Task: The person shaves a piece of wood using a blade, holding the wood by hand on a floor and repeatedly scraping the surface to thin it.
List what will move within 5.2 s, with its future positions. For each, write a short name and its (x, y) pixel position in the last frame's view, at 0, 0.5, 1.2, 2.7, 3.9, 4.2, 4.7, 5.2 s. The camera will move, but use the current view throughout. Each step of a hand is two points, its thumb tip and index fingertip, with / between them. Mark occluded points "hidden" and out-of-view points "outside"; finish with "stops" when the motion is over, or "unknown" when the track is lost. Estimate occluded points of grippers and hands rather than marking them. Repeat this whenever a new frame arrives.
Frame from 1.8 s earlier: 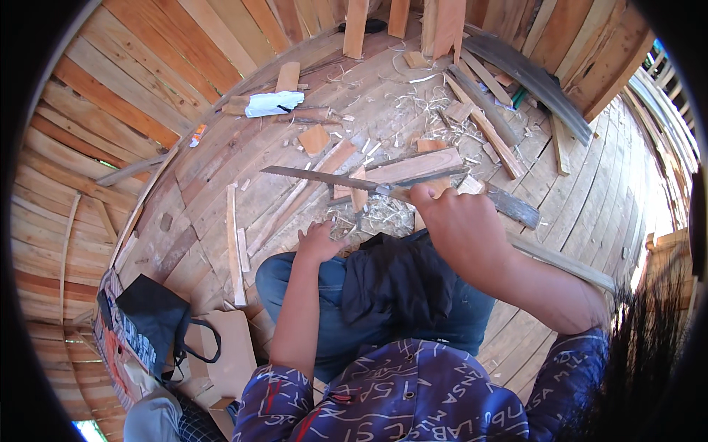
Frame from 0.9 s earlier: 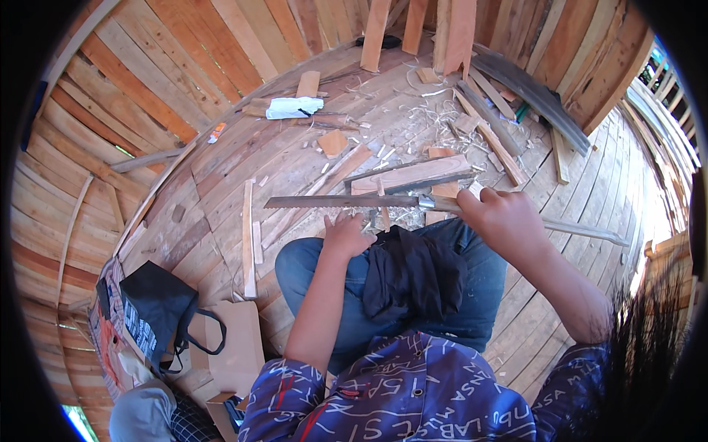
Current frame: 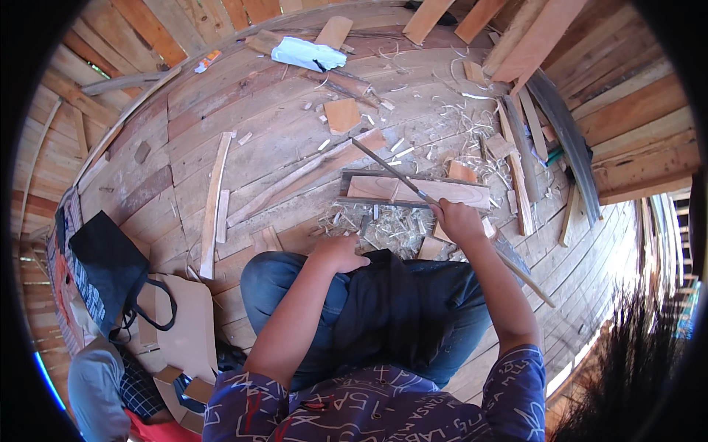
long-handled hand saw: (418, 192) (424, 172) (427, 191) (474, 186) (475, 263) (469, 260) (436, 188) (423, 193)
small flat wood piece: (395, 189) (400, 171) (407, 186) (386, 157) (448, 270) (443, 262) (414, 190) (404, 192)
left hand: (367, 262)/(355, 239) (372, 264)/(358, 243) (372, 262)/(359, 240) (386, 161)/(379, 153) (440, 282)/(433, 279) (433, 273)/(430, 273) (412, 197)/(412, 194) (404, 196)/(402, 194)
right hand: (432, 207)/(444, 210) (438, 194)/(449, 200) (438, 208)/(449, 212) (475, 218)/(480, 229) (474, 312)/(475, 306) (473, 308)/(476, 303) (451, 212)/(458, 222) (436, 213)/(444, 221)

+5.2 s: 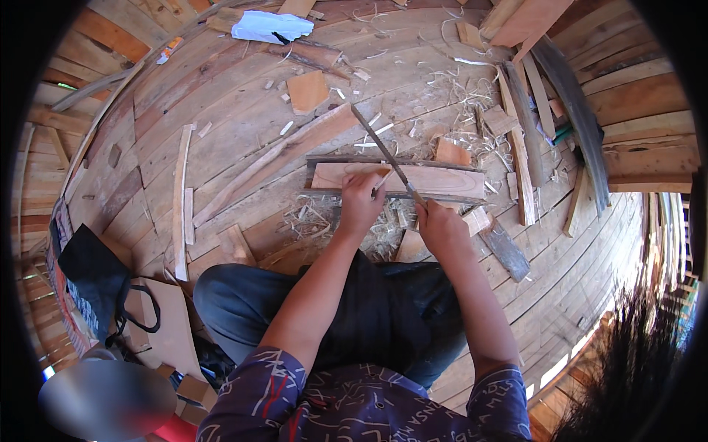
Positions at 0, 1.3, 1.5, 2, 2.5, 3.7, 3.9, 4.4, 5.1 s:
long-handled hand saw: (405, 181) (410, 179) (409, 179) (412, 177) (416, 183) (421, 188) (417, 182) (414, 177) (420, 179)
small flat wood piece: (383, 180) (391, 178) (390, 180) (392, 179) (392, 176) (398, 183) stops
left hand: (384, 184)/(380, 182) (391, 182)/(385, 180) (391, 183)/(385, 181) (390, 183)/(387, 182) (389, 183)/(387, 180) (403, 185)/(395, 184) stops
right hand: (419, 207)/(430, 215) (428, 212)/(431, 198) (430, 220)/(433, 199) (432, 220)/(441, 216) (438, 224)/(448, 223) (441, 230)/(452, 228) (438, 225)/(448, 223) (434, 218)/(445, 217) (442, 220)/(452, 219)

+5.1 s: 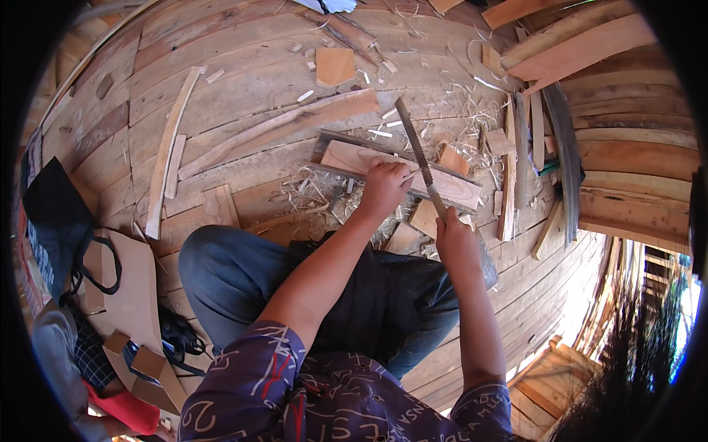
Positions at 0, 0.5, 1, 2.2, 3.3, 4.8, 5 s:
long-handled hand saw: (427, 177) (428, 180) (424, 176) (427, 183) (486, 248) (466, 233) (465, 233)
small flat wood piece: (409, 176) (412, 177) (405, 174) (402, 169) (449, 188) (466, 191) (465, 191)
left hand: (412, 178)/(406, 175) (412, 176)/(406, 176) (407, 177)/(399, 175) (401, 175)/(393, 174) (448, 197)/(442, 182) (466, 201)/(464, 177) (465, 200)/(463, 176)
right hand: (440, 219)/(449, 220) (439, 220)/(449, 221) (433, 219)/(443, 219) (436, 225)/(446, 227) (468, 295)/(474, 285) (463, 258)/(450, 270) (464, 259)/(451, 271)

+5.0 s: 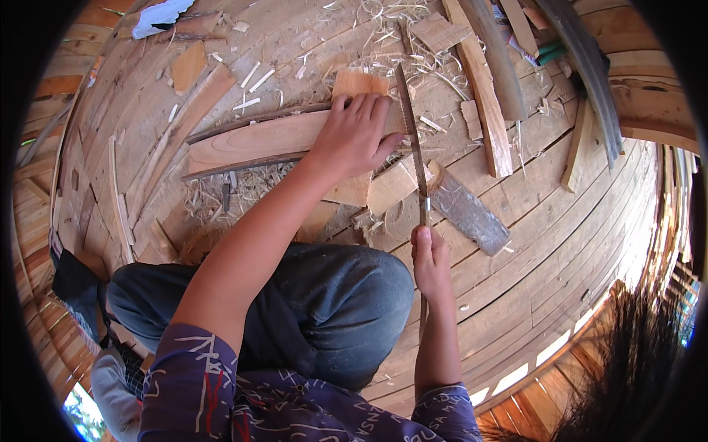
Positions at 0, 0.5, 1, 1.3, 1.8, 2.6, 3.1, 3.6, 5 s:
long-handled hand saw: (421, 183) (422, 167) (430, 202) (420, 167) (418, 140) (434, 180) (433, 180) (428, 182) (429, 161)
right hand: (423, 225)/(413, 244) (424, 209)/(416, 235) (430, 244)/(427, 264) (423, 209)/(422, 231) (421, 184)/(420, 211) (434, 225)/(422, 251) (433, 224)/(419, 245) (428, 224)/(419, 247) (432, 204)/(424, 229)

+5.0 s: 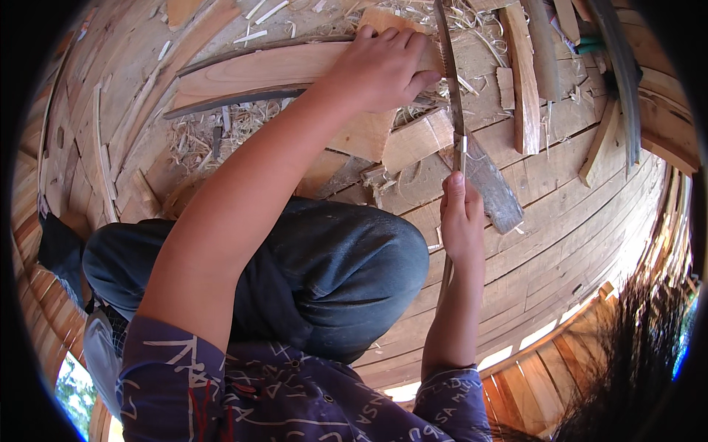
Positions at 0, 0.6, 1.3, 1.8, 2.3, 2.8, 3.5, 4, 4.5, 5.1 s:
long-handled hand saw: (458, 122) (462, 122) (465, 138) (459, 118) (463, 109) (460, 107) (465, 117) (466, 107) (464, 101) (471, 174)
right hand: (457, 169)/(442, 196) (456, 171)/(446, 200) (458, 183)/(447, 216) (461, 169)/(444, 195) (462, 158)/(446, 186) (463, 158)/(445, 186) (462, 165)/(450, 200) (464, 161)/(452, 195) (462, 153)/(450, 187) (463, 216)/(444, 244)

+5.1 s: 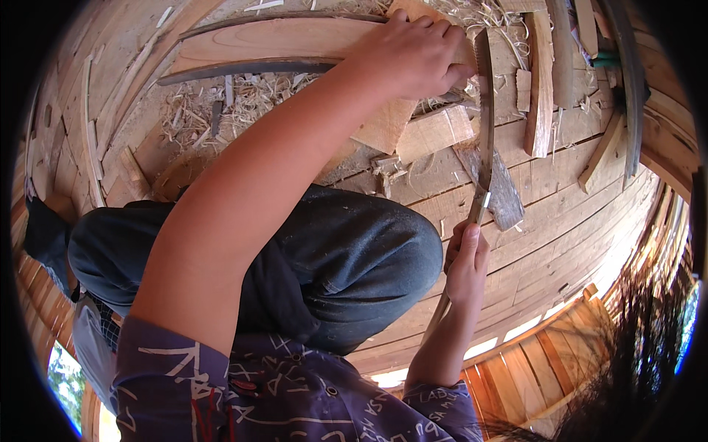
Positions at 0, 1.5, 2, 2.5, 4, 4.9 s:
long-handled hand saw: (486, 172) (483, 177) (484, 118) (485, 173) (463, 97) (458, 98)
small flat wood piece: (466, 53) (465, 58) (466, 68) (463, 59) (443, 58) (440, 60)
left hand: (473, 71)/(448, 30) (469, 73)/(452, 30) (463, 84)/(452, 41) (465, 80)/(450, 37) (166, 130)/(145, 69) (432, 124)/(433, 26)
right hand: (475, 214)/(452, 239) (471, 221)/(447, 246) (480, 167)/(458, 195) (473, 218)/(448, 244) (452, 139)/(440, 153) (442, 149)/(424, 164)

